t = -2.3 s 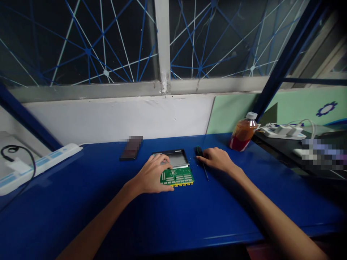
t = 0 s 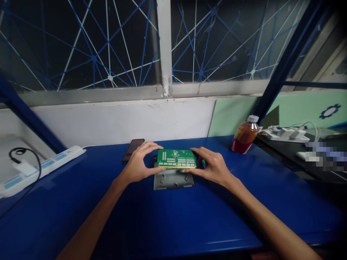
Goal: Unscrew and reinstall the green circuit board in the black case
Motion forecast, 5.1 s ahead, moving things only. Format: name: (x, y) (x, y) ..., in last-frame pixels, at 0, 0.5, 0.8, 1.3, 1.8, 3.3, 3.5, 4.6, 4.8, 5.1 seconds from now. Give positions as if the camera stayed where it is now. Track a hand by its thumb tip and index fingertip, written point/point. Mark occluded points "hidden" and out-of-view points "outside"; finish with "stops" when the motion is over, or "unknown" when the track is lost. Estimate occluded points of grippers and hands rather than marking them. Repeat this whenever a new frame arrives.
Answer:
left hand: (164, 167)/(164, 150) (163, 165)/(165, 148) (163, 158)/(165, 154) (162, 154)/(159, 168) (159, 149)/(157, 162) (160, 148)/(159, 162) (162, 150)/(162, 166) (158, 147)/(158, 158) (159, 146)/(160, 159) (158, 147)/(161, 162)
right hand: (189, 170)/(190, 149) (189, 167)/(189, 147) (191, 156)/(189, 148) (195, 152)/(196, 163) (191, 159)/(185, 153) (194, 152)/(196, 164) (193, 152)/(197, 165) (193, 153)/(198, 164) (194, 152)/(198, 163) (194, 153)/(193, 158)

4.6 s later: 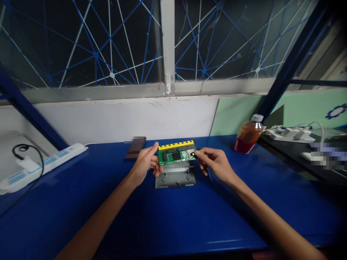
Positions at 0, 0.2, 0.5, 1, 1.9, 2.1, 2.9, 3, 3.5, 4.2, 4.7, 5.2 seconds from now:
green circuit board with yellow ports: (177, 153) (177, 153) (178, 152) (179, 153) (177, 175) (176, 177) stops
left hand: (160, 145)/(160, 157) (161, 145)/(162, 158) (160, 145)/(163, 160) (164, 151)/(164, 163) (165, 190)/(166, 170) (166, 190)/(167, 172) (167, 193)/(168, 172) (167, 193)/(168, 172) (168, 192)/(169, 176) (167, 189)/(168, 176) (169, 178)/(168, 171) (167, 173)/(165, 169)
right hand: (196, 152)/(200, 163) (197, 151)/(200, 162) (197, 152)/(196, 157) (196, 154)/(194, 153) (191, 186)/(188, 165) (190, 187)/(188, 166) (192, 188)/(188, 167) (192, 189)/(188, 167) (191, 189)/(187, 167) (190, 187)/(190, 165) (201, 153)/(207, 149) (201, 145)/(202, 145)

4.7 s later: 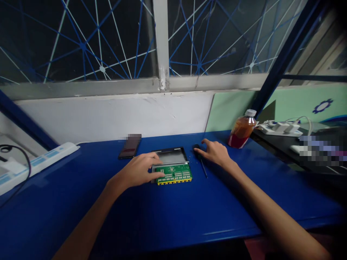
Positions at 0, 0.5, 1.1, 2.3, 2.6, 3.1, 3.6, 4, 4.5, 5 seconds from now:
green and black screwdriver: (199, 155) (200, 150) (201, 139) (194, 144) (195, 144) (196, 143) (195, 144) (195, 145) (197, 142) (196, 143)
left hand: (164, 175)/(164, 168) (162, 170)/(161, 166) (161, 168)/(160, 166) (180, 171)/(180, 175) (180, 170)/(179, 177) (177, 169)/(177, 177) (180, 171)/(179, 175) (181, 175)/(179, 173) (175, 185)/(174, 161) (176, 192)/(175, 164)
right hand: (196, 149)/(203, 145) (196, 141)/(197, 141) (202, 133)/(204, 128) (198, 136)/(196, 132) (199, 136)/(198, 132) (199, 138)/(201, 127) (197, 139)/(200, 129) (197, 140)/(200, 131) (201, 137)/(205, 130) (200, 139)/(204, 133)

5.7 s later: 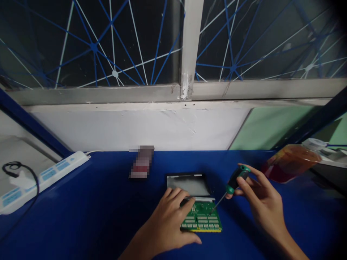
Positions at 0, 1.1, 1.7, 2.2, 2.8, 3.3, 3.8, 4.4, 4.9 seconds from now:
green and black screwdriver: (233, 185) (233, 186) (236, 189) (238, 196) (235, 200) (235, 197) (236, 198) (219, 206) (217, 209)
left hand: (204, 252)/(199, 201) (207, 252)/(199, 204) (208, 254)/(201, 205) (202, 241)/(201, 204) (201, 235)/(202, 207) (201, 231)/(202, 206) (202, 232)/(201, 205) (202, 232)/(203, 207) (201, 232)/(206, 205)
right hand: (238, 179)/(241, 167) (238, 180)/(241, 168) (239, 184)/(242, 171) (242, 194)/(245, 174) (239, 198)/(242, 175) (238, 198)/(242, 177) (239, 198)/(242, 176) (218, 208)/(222, 181) (216, 213)/(218, 186)

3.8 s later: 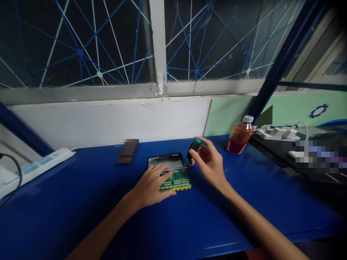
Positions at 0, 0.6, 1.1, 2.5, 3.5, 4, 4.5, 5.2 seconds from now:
green and black screwdriver: (191, 155) (177, 158) (176, 160) stops
left hand: (174, 192)/(175, 174) (174, 192)/(175, 175) (174, 193)/(178, 172) (173, 177)/(175, 177) (172, 176)/(173, 183) (173, 176)/(173, 183) (173, 178)/(175, 179) (174, 178)/(174, 178)
right hand: (192, 153)/(195, 139) (177, 159)/(179, 141) (176, 163)/(176, 144) (169, 167)/(169, 145) (173, 172)/(172, 147) (173, 171)/(172, 147) (175, 169)/(173, 147) (174, 168)/(173, 146)

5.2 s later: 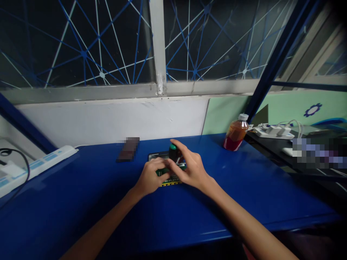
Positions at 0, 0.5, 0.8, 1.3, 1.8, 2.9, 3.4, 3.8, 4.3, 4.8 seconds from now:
green and black screwdriver: (172, 155) (173, 156) (172, 155) (172, 156) (172, 157) (173, 157) (173, 157) (173, 157) (172, 156) (199, 138)
left hand: (173, 172)/(173, 172) (172, 172)/(172, 174) (172, 170)/(172, 176) (172, 171)/(171, 174) (171, 171)/(172, 177) (173, 171)/(172, 177) (172, 171)/(172, 177) (173, 171)/(171, 175) (173, 170)/(174, 176) (177, 187)/(178, 171)
right hand: (173, 162)/(172, 141) (173, 163)/(171, 141) (173, 164)/(171, 141) (173, 163)/(171, 141) (172, 164)/(171, 141) (172, 164)/(170, 141) (172, 165)/(170, 142) (172, 164)/(170, 142) (172, 164)/(170, 142) (197, 140)/(198, 124)

